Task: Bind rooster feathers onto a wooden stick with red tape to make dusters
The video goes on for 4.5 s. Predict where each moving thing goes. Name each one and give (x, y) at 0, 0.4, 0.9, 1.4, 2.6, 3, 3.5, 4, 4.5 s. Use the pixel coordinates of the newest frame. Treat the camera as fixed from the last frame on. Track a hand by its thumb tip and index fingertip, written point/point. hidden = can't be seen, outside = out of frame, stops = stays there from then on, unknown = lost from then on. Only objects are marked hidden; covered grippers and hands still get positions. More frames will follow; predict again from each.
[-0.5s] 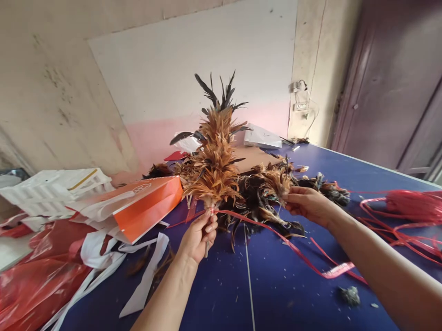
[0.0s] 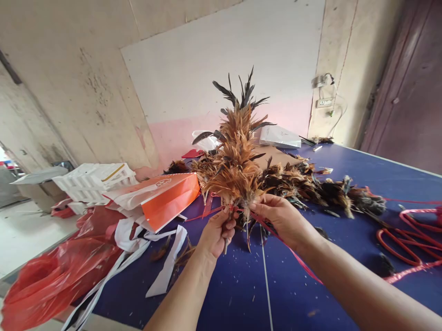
brown and black feather duster on a wooden stick: (237, 154) (245, 156) (246, 153) (248, 147) (274, 146) (273, 148) (261, 151) (271, 153) (280, 163)
long red plastic tape: (294, 255) (279, 266) (277, 268) (283, 265) (274, 269) (277, 268) (276, 264) (283, 269) hidden
left hand: (231, 209)/(234, 211) (236, 209)/(239, 215) (237, 211)/(240, 216) (239, 211)/(241, 215) (242, 216)/(246, 221) (243, 216)/(248, 219) (245, 213)/(250, 225) (239, 214)/(244, 218) (234, 215)/(241, 211)
right hand: (248, 205)/(254, 209) (241, 207)/(246, 214) (242, 207)/(247, 214) (243, 206)/(247, 212) (240, 205)/(238, 197) (243, 207)/(244, 195) (246, 209)/(248, 221) (238, 209)/(236, 211) (239, 210)/(237, 207)

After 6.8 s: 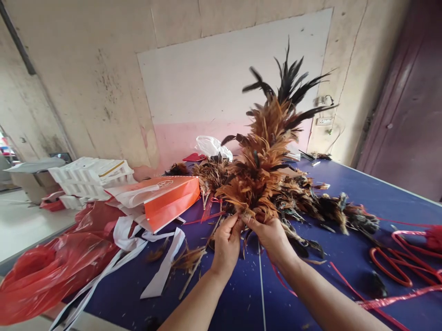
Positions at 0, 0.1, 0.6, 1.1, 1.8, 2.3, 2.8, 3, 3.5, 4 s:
brown and black feather duster on a wooden stick: (266, 154) (268, 154) (265, 154) (268, 153) (266, 160) (283, 160) (278, 154) (271, 160) (244, 161) (271, 172)
long red plastic tape: (278, 277) (279, 279) (279, 277) (278, 277) (277, 277) (278, 277) (285, 275) (284, 275) (289, 269) (316, 270)
left hand: (244, 220)/(247, 215) (244, 221)/(248, 216) (242, 222)/(245, 211) (243, 224)/(248, 214) (243, 222)/(247, 220) (245, 225)/(248, 218) (249, 224)/(253, 223) (249, 223)/(252, 222) (237, 215)/(239, 222) (242, 227)/(248, 229)

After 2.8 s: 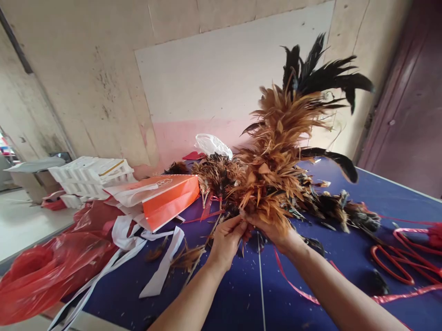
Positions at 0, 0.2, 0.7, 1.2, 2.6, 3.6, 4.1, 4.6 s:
brown and black feather duster on a wooden stick: (278, 152) (270, 158) (243, 160) (270, 170) (278, 158) (229, 155) (246, 159) (257, 155)
long red plastic tape: (285, 276) (284, 275) (289, 269) (316, 270) (330, 260) (331, 256) (327, 256) (319, 256)
left hand: (248, 223)/(252, 223) (248, 222)/(252, 221) (236, 214)/(238, 221) (241, 226)/(247, 228) (244, 225)/(243, 231) (226, 213)/(224, 215) (234, 217)/(230, 218) (239, 220)/(237, 225)
right hand: (246, 212)/(244, 219) (246, 215)/(244, 220) (245, 219)/(249, 233) (241, 223)/(239, 233) (250, 222)/(261, 227) (251, 225)/(248, 223) (250, 224)/(249, 219) (249, 216)/(252, 217)

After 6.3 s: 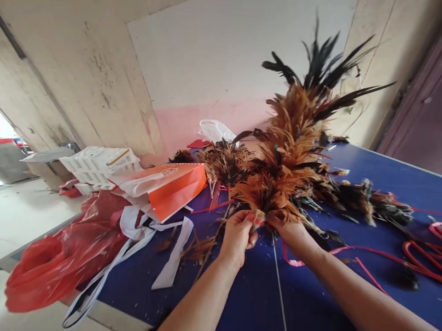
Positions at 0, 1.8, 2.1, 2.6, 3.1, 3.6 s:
brown and black feather duster on a wooden stick: (290, 149) (270, 162) (266, 158) (265, 159) (265, 156) (272, 153)
long red plastic tape: (294, 263) (336, 252) (334, 250) (334, 252) (343, 253) (346, 255)
left hand: (258, 212)/(255, 219) (253, 214)/(254, 217) (251, 212)/(250, 215) (250, 212)/(249, 214) (249, 210)/(246, 210) (249, 209)/(247, 210)
right hand: (265, 214)/(270, 221) (259, 217)/(255, 219) (260, 218)/(257, 220) (258, 217)/(256, 220) (259, 213)/(260, 214) (254, 216)/(257, 226)

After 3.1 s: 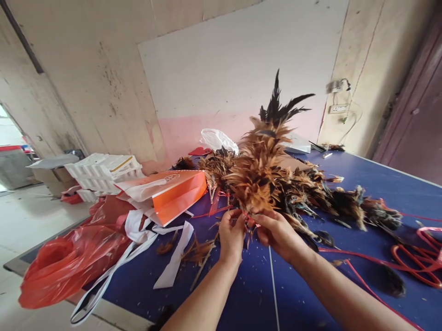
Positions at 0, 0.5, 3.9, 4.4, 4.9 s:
brown and black feather duster on a wooden stick: (260, 164) (266, 161) (216, 161) (259, 151) (269, 156)
long red plastic tape: (328, 251) (329, 252) (297, 226) (264, 273) (279, 279)
left hand: (246, 213)/(243, 213) (245, 212)/(244, 213) (219, 201)/(219, 199) (241, 208)/(241, 202) (247, 212)/(248, 204)
right hand: (253, 215)/(255, 217) (250, 218)/(253, 227) unknown

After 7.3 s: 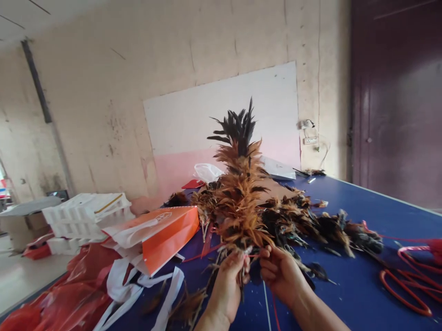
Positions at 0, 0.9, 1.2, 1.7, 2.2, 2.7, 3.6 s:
brown and black feather duster on a wooden stick: (240, 188) (244, 197) (228, 201) (225, 195) (199, 197) (207, 205) (219, 220)
long red plastic tape: (275, 311) (283, 315) (283, 315) (283, 318) (282, 302) (283, 304) (273, 310)
left hand: (243, 252)/(246, 259) (254, 257)/(255, 265) (252, 258)/(253, 257) (248, 255)/(248, 253) (234, 246)/(234, 249) (242, 251)/(243, 251) (239, 250)/(238, 251)
right hand: (265, 244)/(270, 249) (271, 241)/(277, 249) (272, 238)/(276, 246) (269, 237)/(271, 245) (265, 248)/(264, 249) (265, 243)/(264, 246) (251, 238)/(247, 238)

